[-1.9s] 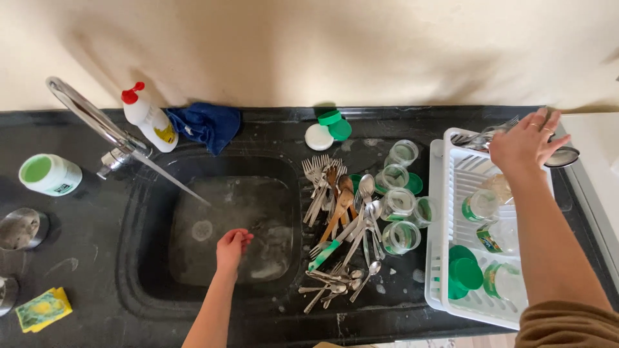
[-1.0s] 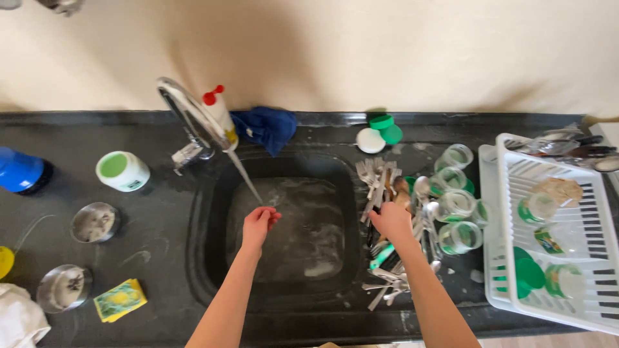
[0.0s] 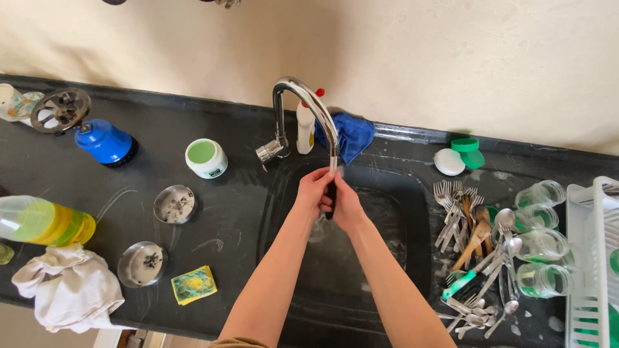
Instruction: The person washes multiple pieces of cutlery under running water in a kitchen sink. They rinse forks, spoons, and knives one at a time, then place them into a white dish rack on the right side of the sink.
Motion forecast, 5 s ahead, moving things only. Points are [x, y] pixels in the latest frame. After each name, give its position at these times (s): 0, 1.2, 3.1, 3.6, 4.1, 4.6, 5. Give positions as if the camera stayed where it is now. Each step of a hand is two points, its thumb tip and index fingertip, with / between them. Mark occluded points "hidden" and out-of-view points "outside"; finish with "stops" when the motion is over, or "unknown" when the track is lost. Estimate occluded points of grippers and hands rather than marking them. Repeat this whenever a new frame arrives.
black-handled knife: [331, 191] [342, 191] [323, 163] [320, 168] [321, 157] [332, 183] [468, 195]
left hand: [332, 167]/[333, 169] [343, 157]/[346, 167] unknown
right hand: [335, 170]/[326, 183] [344, 199]/[337, 208] [322, 175]/[329, 173] [323, 179]/[326, 178] [323, 169]/[321, 167] [347, 182]/[355, 194] [502, 201]/[496, 188]

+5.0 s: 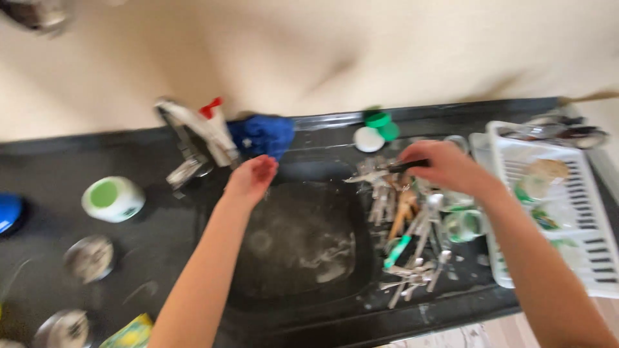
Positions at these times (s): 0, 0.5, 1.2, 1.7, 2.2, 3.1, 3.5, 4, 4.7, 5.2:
black-handled knife: [387, 171] outside [583, 138] stops
wooden spatula: [401, 215] [401, 215] [401, 215] [401, 215] [404, 204] [261, 189] [247, 184] [252, 216] [252, 203] [245, 187]
left hand: [262, 165]/[266, 160] [295, 222]/[301, 221] [310, 228]/[310, 227] [273, 197]/[275, 191] [252, 200]/[259, 192] [261, 176]/[261, 170] [234, 165]/[260, 171] [243, 185]/[245, 176] [233, 166]/[247, 190] [245, 177]/[252, 173]
right hand: [410, 172]/[404, 161] outside outside [440, 222]/[438, 222] [389, 220]/[395, 227] [268, 200]/[267, 215] [254, 197]/[250, 200] [246, 191]/[245, 191] [253, 203]/[252, 211] [238, 191]/[244, 190]

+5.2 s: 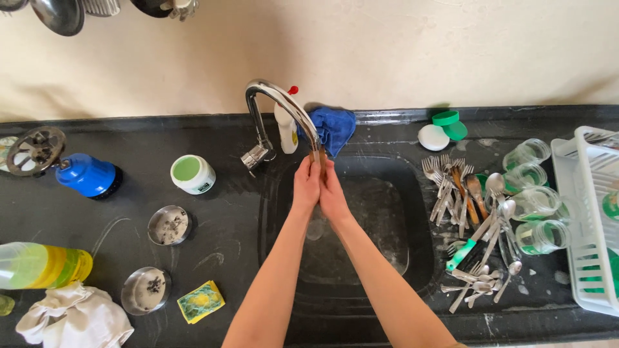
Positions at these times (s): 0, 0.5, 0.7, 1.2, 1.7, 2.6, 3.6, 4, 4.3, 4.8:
wooden spatula: [319, 169] [326, 175] [314, 172] [324, 183] [316, 189] [425, 111] [601, 131] [606, 132] stops
left hand: [319, 160]/[325, 157] [313, 151]/[341, 162] [324, 162]/[322, 159] [301, 151]/[327, 169] [299, 143]/[331, 147] [320, 195]/[323, 211] [354, 229]/[362, 230] [414, 202]/[411, 199] [419, 202]/[420, 199] [370, 172]/[373, 166]
right hand: [313, 172]/[316, 173] [338, 163]/[326, 196] [318, 165]/[312, 182] [326, 201]/[323, 182] [325, 195]/[321, 182] [476, 88]/[476, 81] outside [529, 177]/[535, 180] [452, 207]/[462, 209] [387, 191]/[387, 193]

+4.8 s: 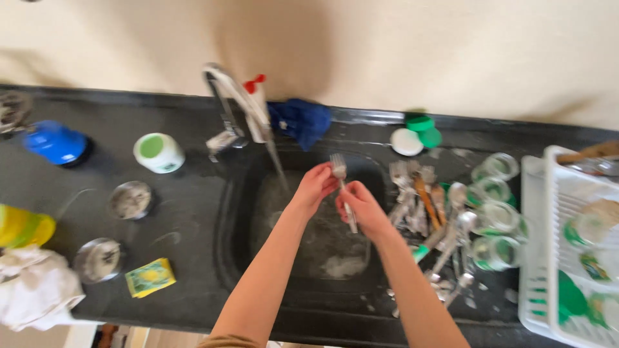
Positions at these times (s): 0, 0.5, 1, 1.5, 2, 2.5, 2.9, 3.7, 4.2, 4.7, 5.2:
metal fork: [344, 191] [278, 185] [280, 166] [271, 172] [274, 164] [282, 165] [318, 139] outside hidden hidden hidden
green-handled knife: [425, 249] [425, 249] [425, 249] [425, 249] [425, 249] [425, 249] [425, 249] [425, 249] [425, 249] [423, 244] [320, 186]
left hand: [329, 171]/[335, 164] [278, 147]/[284, 156] [285, 149]/[291, 163] [273, 164]/[280, 168] [277, 182]/[283, 186] [283, 161]/[288, 171] [282, 197]/[290, 205] [357, 213]/[365, 218] [375, 210]/[375, 206] [421, 251]/[413, 244] [326, 185]/[320, 187]
right hand: [342, 191]/[342, 193] [276, 183]/[271, 195] [277, 191]/[283, 173] [257, 155]/[272, 163] [269, 146]/[277, 156] [275, 148]/[274, 146] [342, 112]/[336, 107] outside [528, 212]/[523, 203] [424, 264]/[443, 286] [333, 201]/[339, 195]

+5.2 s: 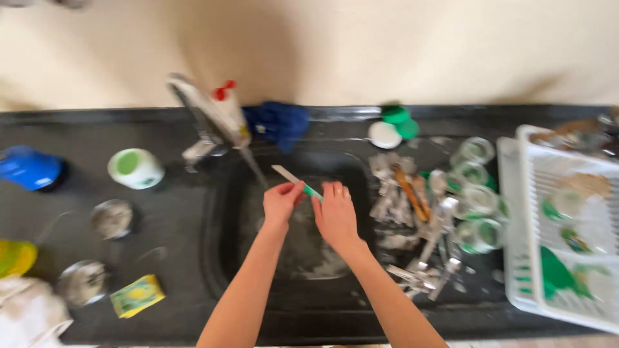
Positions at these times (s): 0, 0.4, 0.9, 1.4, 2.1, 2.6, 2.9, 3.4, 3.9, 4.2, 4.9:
green-handled knife: [302, 186] [265, 175] [259, 178] [260, 181] [273, 176] [347, 205] [511, 215] outside outside stops
left hand: [308, 184]/[302, 187] [265, 164]/[263, 168] [227, 168]/[248, 166] [254, 163]/[258, 158] [270, 158]/[266, 164] [257, 145]/[276, 151] [253, 160]/[274, 159] [285, 209]/[288, 205] [296, 220]/[297, 214] [315, 209]/[317, 203] [267, 180]/[276, 172]
right hand: [314, 200]/[321, 193] [266, 189]/[266, 200] [253, 187]/[250, 176] [259, 171]/[255, 171] [271, 190]/[270, 196] [354, 228]/[353, 210] [557, 234]/[547, 217] outside outside [466, 201]/[457, 189] [337, 170]/[331, 164]

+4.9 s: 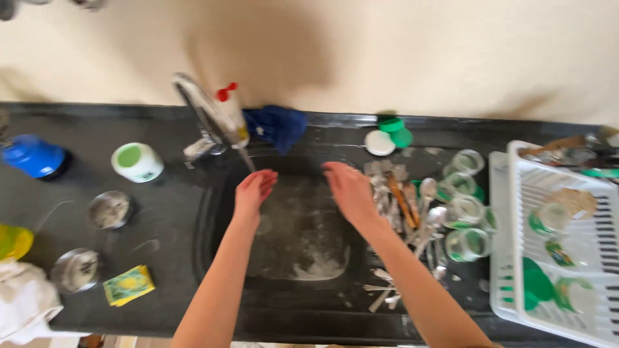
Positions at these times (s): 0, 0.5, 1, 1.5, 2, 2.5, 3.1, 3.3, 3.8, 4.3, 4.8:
metal fork: [327, 172] [247, 168] [257, 174] [245, 187] [249, 173] [248, 169] [325, 166] [451, 158] outside hidden hidden
left hand: [262, 179]/[272, 172] [250, 166]/[258, 176] [262, 175]/[273, 183] [242, 164]/[255, 177] [255, 171]/[264, 176] [249, 187]/[258, 185] [314, 187]/[320, 188] [340, 206]/[346, 208] [365, 209]/[375, 213] [355, 212]/[362, 207] [349, 216]/[357, 209]
right hand: [330, 172]/[324, 166] [242, 151]/[253, 164] [247, 157]/[256, 167] [243, 161]/[249, 162] [251, 160]/[249, 161] [243, 147]/[241, 141] [343, 151]/[338, 147] [497, 151]/[491, 141] outside [569, 190]/[565, 188] [422, 235]/[423, 224]

